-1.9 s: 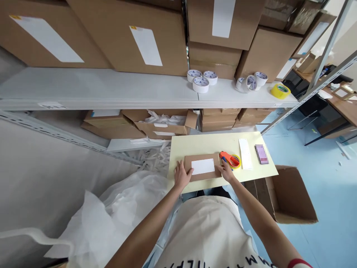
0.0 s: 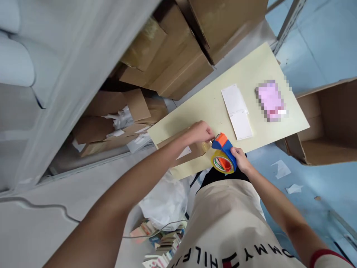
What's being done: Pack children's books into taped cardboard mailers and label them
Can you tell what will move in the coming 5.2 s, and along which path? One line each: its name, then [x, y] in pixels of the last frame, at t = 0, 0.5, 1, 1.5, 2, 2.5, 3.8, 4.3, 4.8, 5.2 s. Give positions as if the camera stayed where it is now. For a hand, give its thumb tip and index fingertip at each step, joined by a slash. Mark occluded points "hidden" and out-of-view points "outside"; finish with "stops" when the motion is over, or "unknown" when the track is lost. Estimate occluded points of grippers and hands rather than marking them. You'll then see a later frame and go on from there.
small brown cardboard mailer box: [181, 149] [182, 148] [177, 151] [176, 149] [180, 148] [180, 145] [174, 144] [181, 146] [183, 145] [183, 142]
blue and orange tape dispenser: [223, 153] [217, 166] [211, 166] [209, 161] [201, 134] [210, 139] [221, 152] [203, 127] [221, 152] [216, 146]
left hand: [213, 139]/[210, 142] [201, 137]/[199, 138] [199, 138]/[200, 133] [188, 154]/[191, 141] [180, 129]/[175, 120] [180, 127]/[175, 119] [176, 137]/[168, 127] [180, 143]/[159, 130] [181, 139]/[165, 124] [172, 140]/[152, 134]
right hand: [230, 148]/[226, 156] [219, 158]/[215, 166] [213, 158]/[209, 164] [211, 151]/[207, 158] [194, 124]/[199, 124] [214, 144]/[204, 131] [220, 157]/[213, 141] [202, 134]/[195, 122] [222, 157]/[212, 142] [215, 153]/[210, 136]

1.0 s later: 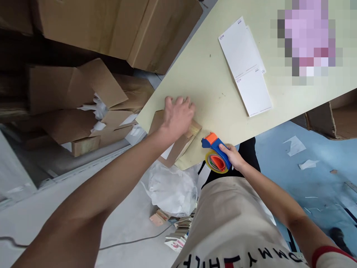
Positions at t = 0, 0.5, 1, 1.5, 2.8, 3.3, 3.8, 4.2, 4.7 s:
small brown cardboard mailer box: [173, 138] [171, 137] [175, 134] [175, 131] [167, 130] [176, 132] [178, 130] [178, 126] [174, 128]
blue and orange tape dispenser: [217, 153] [214, 148] [199, 113] [212, 118] [229, 134] [201, 103] [228, 134] [222, 127] [202, 106]
left hand: [197, 119]/[198, 112] [185, 141]/[188, 124] [169, 109]/[160, 96] [167, 106]/[159, 95] [164, 120]/[153, 108] [172, 127]/[139, 112] [173, 123]/[147, 103] [162, 125]/[135, 120] unknown
right hand: [219, 144]/[214, 151] [215, 135]/[211, 143] [185, 97]/[194, 98] [218, 124]/[202, 108] [228, 141]/[217, 120] [199, 112]/[188, 97] [231, 141]/[215, 122] [221, 138]/[212, 114] [204, 117]/[191, 97]

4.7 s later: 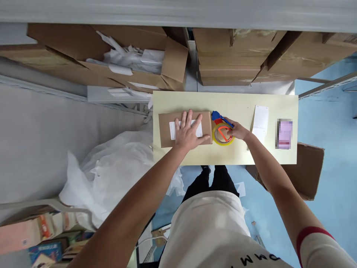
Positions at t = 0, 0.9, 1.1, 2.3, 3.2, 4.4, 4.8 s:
small brown cardboard mailer box: [193, 128] [188, 128] [188, 128] [188, 128] [189, 129] [203, 138] [199, 139]
blue and orange tape dispenser: [222, 128] [220, 169] [208, 190] outside outside stops
right hand: [228, 136]/[222, 119] [226, 185]/[230, 164] [205, 194]/[201, 183] outside [209, 150]/[213, 134] [212, 157]/[222, 133] [248, 150]/[251, 135]

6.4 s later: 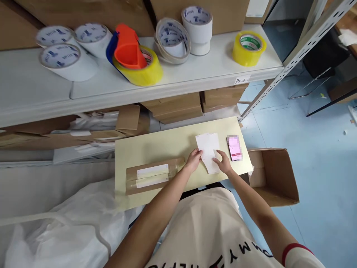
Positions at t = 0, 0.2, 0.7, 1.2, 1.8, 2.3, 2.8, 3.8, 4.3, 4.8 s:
white shipping label: [205, 145] [202, 143] [188, 154] [184, 149] [192, 161] [137, 202] [123, 230] [126, 226] [140, 210] [163, 173]
translucent label backing paper: hidden hidden hidden hidden hidden hidden hidden [101, 221] [99, 216] [43, 209]
left hand: [204, 148]/[203, 150] [200, 149]/[194, 145] [206, 156]/[204, 159] [188, 141]/[189, 143] [175, 185]/[179, 174] [122, 230]/[135, 218] outside/[112, 247] [102, 241]/[108, 239] [68, 219]/[75, 221] [22, 209]/[28, 213]
right hand: [214, 157]/[215, 152] [210, 154]/[209, 156] [208, 160]/[207, 162] [216, 158]/[217, 150] [192, 168]/[203, 153] [135, 222]/[126, 217] [120, 249]/[113, 243] [122, 242]/[140, 231] [149, 212]/[160, 208] [164, 191]/[174, 189]

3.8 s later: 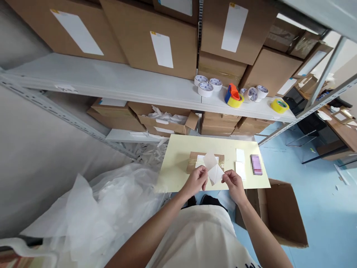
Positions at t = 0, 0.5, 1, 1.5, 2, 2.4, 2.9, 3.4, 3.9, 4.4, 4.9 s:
white shipping label: [215, 173] [223, 166] [229, 151] [218, 154] [210, 150] [214, 163] [209, 160] [208, 161] stops
translucent label backing paper: [209, 162] [200, 163] [165, 152] hidden hidden hidden hidden hidden hidden hidden hidden
left hand: [212, 171]/[207, 176] [191, 157]/[187, 162] [161, 147]/[158, 152] unknown
right hand: [223, 173]/[223, 178] [230, 167]/[229, 171] [235, 160]/[234, 164] [224, 162]/[223, 167] [212, 157]/[210, 157] [223, 165]/[221, 166] [215, 162]/[214, 163] [214, 163]/[213, 163] [217, 160]/[216, 159] [205, 174]/[208, 162] [212, 174]/[215, 163]

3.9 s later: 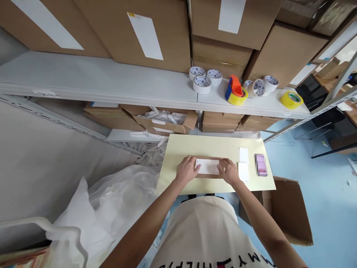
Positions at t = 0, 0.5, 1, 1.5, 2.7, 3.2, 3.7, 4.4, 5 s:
small brown cardboard mailer box: [208, 167] [206, 167] [206, 169] [205, 167] [299, 212] [316, 229] [307, 213] hidden hidden
white shipping label: [208, 167] [207, 165] [206, 168] [207, 167] [302, 215] [322, 231] [311, 215] hidden hidden
left hand: [199, 166]/[197, 162] [201, 189]/[206, 168] [199, 178]/[203, 169] [197, 169]/[186, 155] [287, 200]/[279, 183] [301, 217]/[298, 202] [261, 195]/[254, 190] [176, 240]/[175, 230] outside
right hand: [218, 165]/[217, 162] [205, 179]/[209, 166] [212, 179]/[216, 167] [225, 172]/[232, 165] [309, 231]/[313, 228] [305, 241]/[313, 244] [284, 211]/[282, 203] [194, 234]/[189, 227] [140, 262]/[133, 261]

